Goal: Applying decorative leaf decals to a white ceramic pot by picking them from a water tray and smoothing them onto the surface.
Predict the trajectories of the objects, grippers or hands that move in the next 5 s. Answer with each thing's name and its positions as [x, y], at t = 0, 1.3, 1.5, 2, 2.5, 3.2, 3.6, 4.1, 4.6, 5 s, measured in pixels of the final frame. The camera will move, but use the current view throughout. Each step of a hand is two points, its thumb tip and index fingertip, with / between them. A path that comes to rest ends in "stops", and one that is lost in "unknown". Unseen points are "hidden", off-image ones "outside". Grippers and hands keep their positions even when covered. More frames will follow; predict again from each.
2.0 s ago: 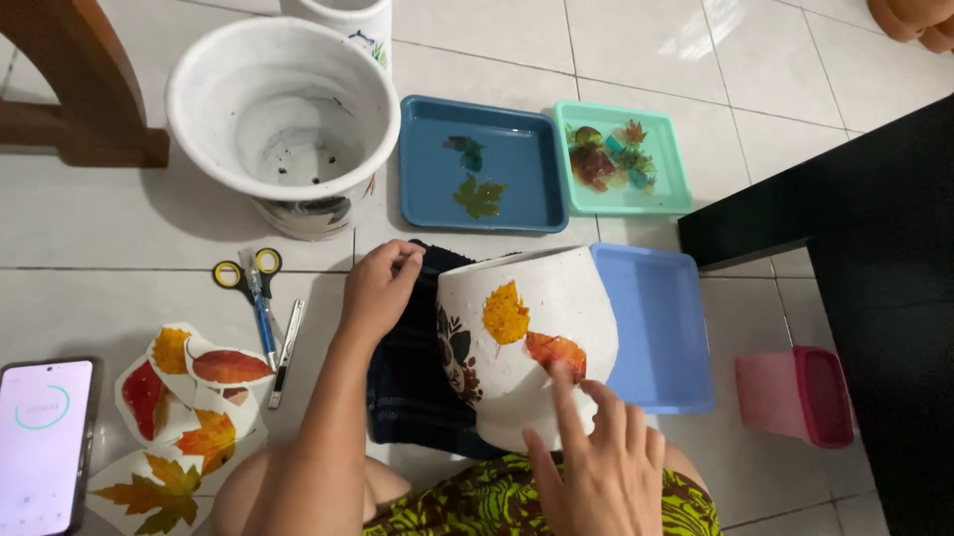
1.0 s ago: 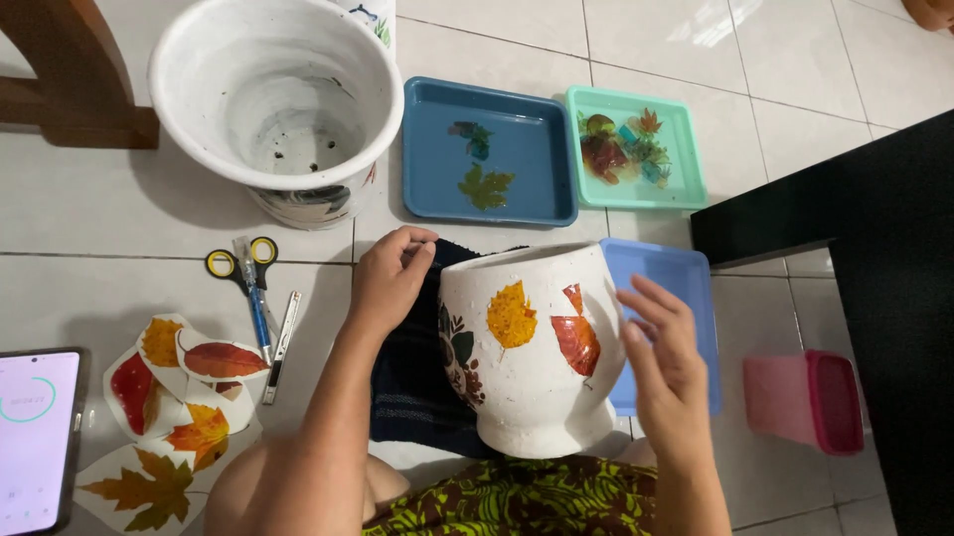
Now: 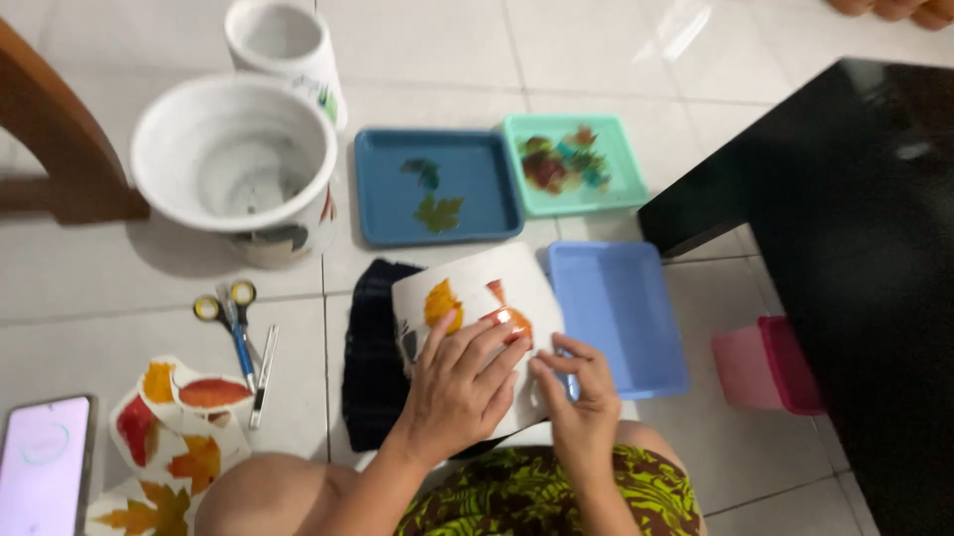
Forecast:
red-orange oval leaf decal: [510, 323] [501, 336] [499, 337] [499, 334] [499, 333] [500, 332] [501, 335] [502, 349] [507, 351] [489, 365]
left hand: [512, 373]/[524, 333] [505, 394]/[516, 362] [500, 397]/[513, 364] [526, 371]/[521, 362] [531, 392]/[524, 376] [516, 394]/[525, 362] [516, 395]/[524, 371] [509, 406]/[522, 386] [514, 380]/[496, 359] [416, 392]/[396, 363]
right hand: [534, 372]/[538, 362] [534, 402]/[531, 403] [538, 395]/[537, 388] [550, 378]/[540, 372] [527, 359]/[519, 364] [530, 356]/[527, 369] [537, 357]/[530, 372] [534, 379]/[535, 379] [527, 342]/[524, 332] [484, 384]/[488, 369]

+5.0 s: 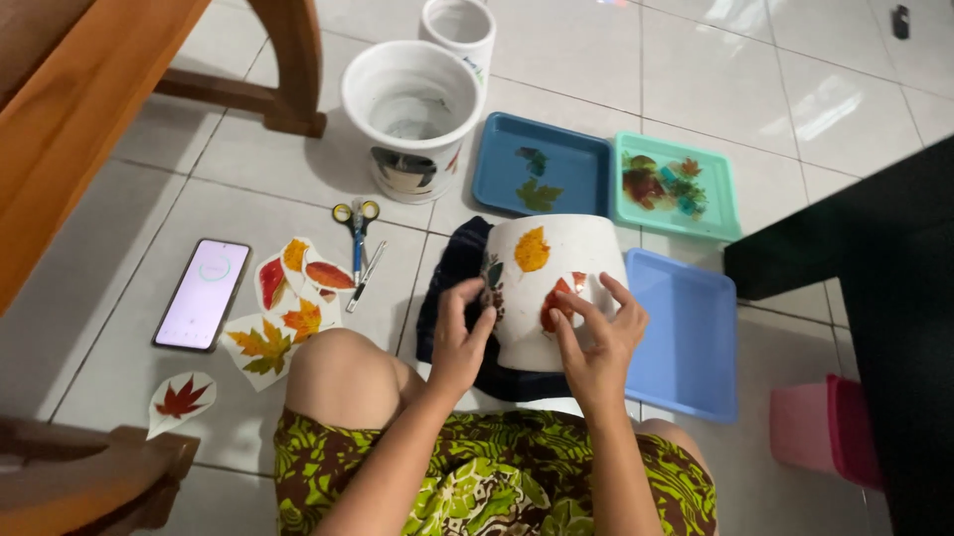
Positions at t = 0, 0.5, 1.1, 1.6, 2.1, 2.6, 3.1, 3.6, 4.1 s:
red-orange oval leaf decal: [558, 305] [546, 303] [533, 304] stops
left hand: [492, 309]/[482, 284] [505, 319]/[492, 291] [536, 326]/[537, 302] [528, 323]/[536, 299] [528, 324]/[535, 300] [523, 325]/[517, 291] [512, 334]/[491, 300] [498, 323]/[494, 306] [500, 322]/[493, 301]
right hand: [553, 308]/[560, 294] [535, 304]/[552, 289] [561, 288]/[563, 283] [562, 288]/[561, 283] [559, 289]/[554, 284] [547, 290]/[560, 280] stops

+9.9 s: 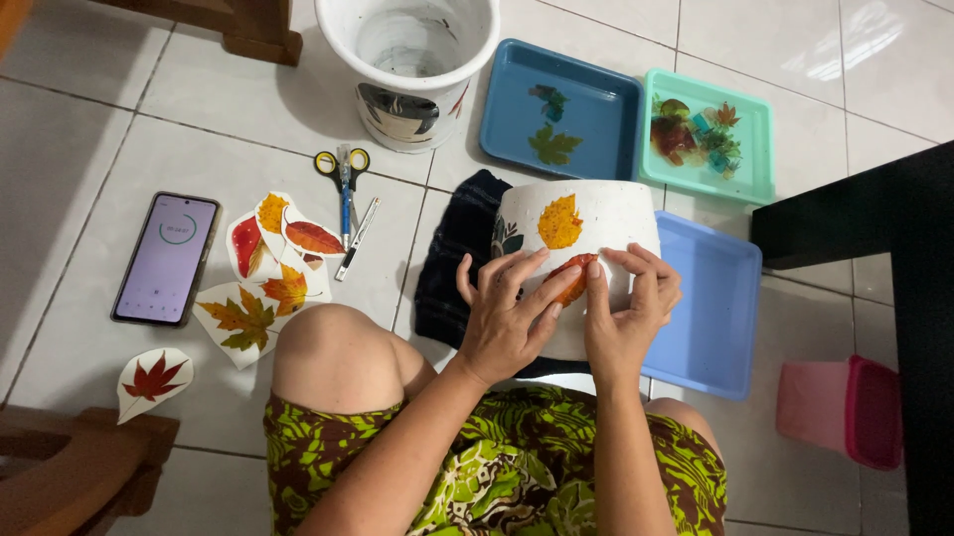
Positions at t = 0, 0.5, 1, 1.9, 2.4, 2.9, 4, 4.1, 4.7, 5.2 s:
red-orange oval leaf decal: [571, 280] [570, 280] [572, 279] [574, 259] stops
small reddish-brown maple leaf decal: [724, 115] [724, 115] [724, 115] [724, 115] [724, 115] [724, 115] [724, 115] [724, 115] [754, 84] [746, 140]
left hand: [559, 304]/[581, 272] [559, 305]/[576, 271] [560, 302]/[576, 273] [471, 253]/[462, 245] [474, 251]/[460, 238] [473, 165]/[490, 175] [508, 173]/[538, 184] [499, 183]/[528, 202] [508, 177]/[531, 185] [516, 148]/[539, 157]
right hand: [593, 257]/[605, 252] [609, 263]/[605, 255] [595, 261]/[605, 253] [696, 306]/[702, 299] [684, 315]/[683, 311] [688, 301]/[687, 300] [757, 116]/[750, 134] [750, 119]/[746, 139] [765, 83]/[768, 84] [761, 139]/[773, 133]

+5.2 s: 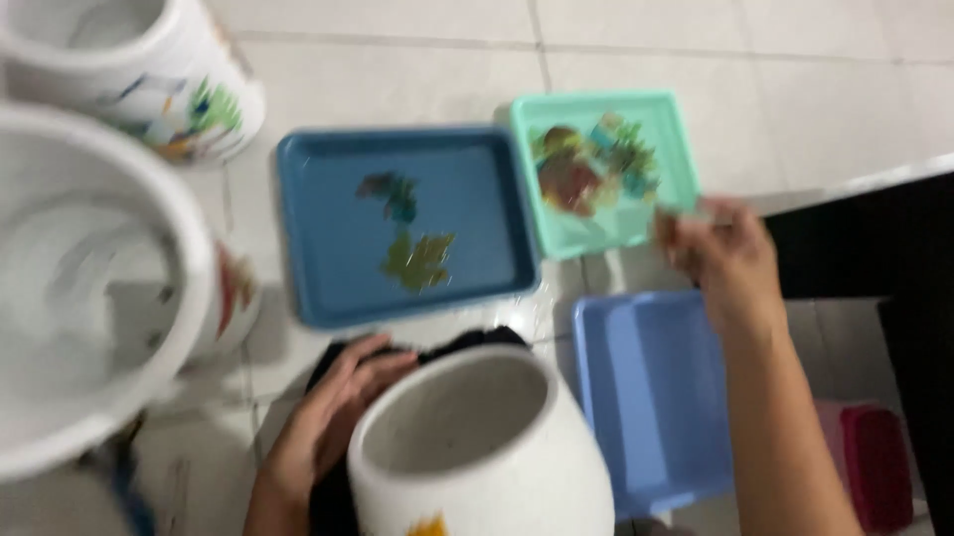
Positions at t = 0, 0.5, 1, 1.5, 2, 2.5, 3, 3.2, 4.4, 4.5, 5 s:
small reddish-brown maple leaf decal: [668, 231] [651, 414] outside outside outside outside outside outside outside outside outside
left hand: [345, 364]/[390, 342] [341, 394]/[378, 357] [295, 441]/[356, 380] [291, 441]/[352, 382] [299, 440]/[354, 381] [301, 445]/[356, 383] outside outside outside outside outside
right hand: [689, 229]/[700, 206] [657, 408]/[671, 394] outside/[675, 519] outside/[556, 527] [466, 523]/[486, 450] outside/[566, 510] outside outside outside outside outside

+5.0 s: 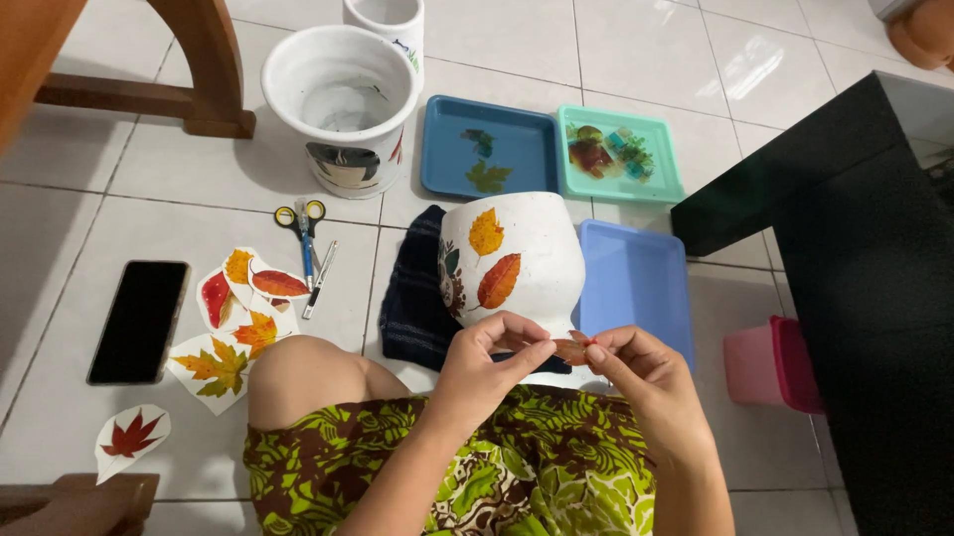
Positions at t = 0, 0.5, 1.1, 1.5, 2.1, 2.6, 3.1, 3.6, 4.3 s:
small reddish-brown maple leaf decal: [572, 348] [619, 275] [619, 305] [626, 273] [533, 243] [536, 246] [620, 313] [620, 319] [607, 315]
left hand: [549, 351]/[544, 346] [420, 239]/[421, 236] [410, 239]/[415, 239] [412, 237]/[419, 237] [410, 233]/[420, 234] [414, 231]/[421, 228] [393, 250]/[401, 247] [398, 244]/[408, 241] [405, 239]/[415, 237]
right hand: [595, 353]/[591, 354] [630, 280]/[632, 281] [627, 313]/[632, 314] [634, 276]/[637, 278] [546, 230]/[547, 234] [539, 248]/[542, 253] [627, 306]/[624, 315] [640, 314]/[630, 330] [632, 310]/[638, 313]

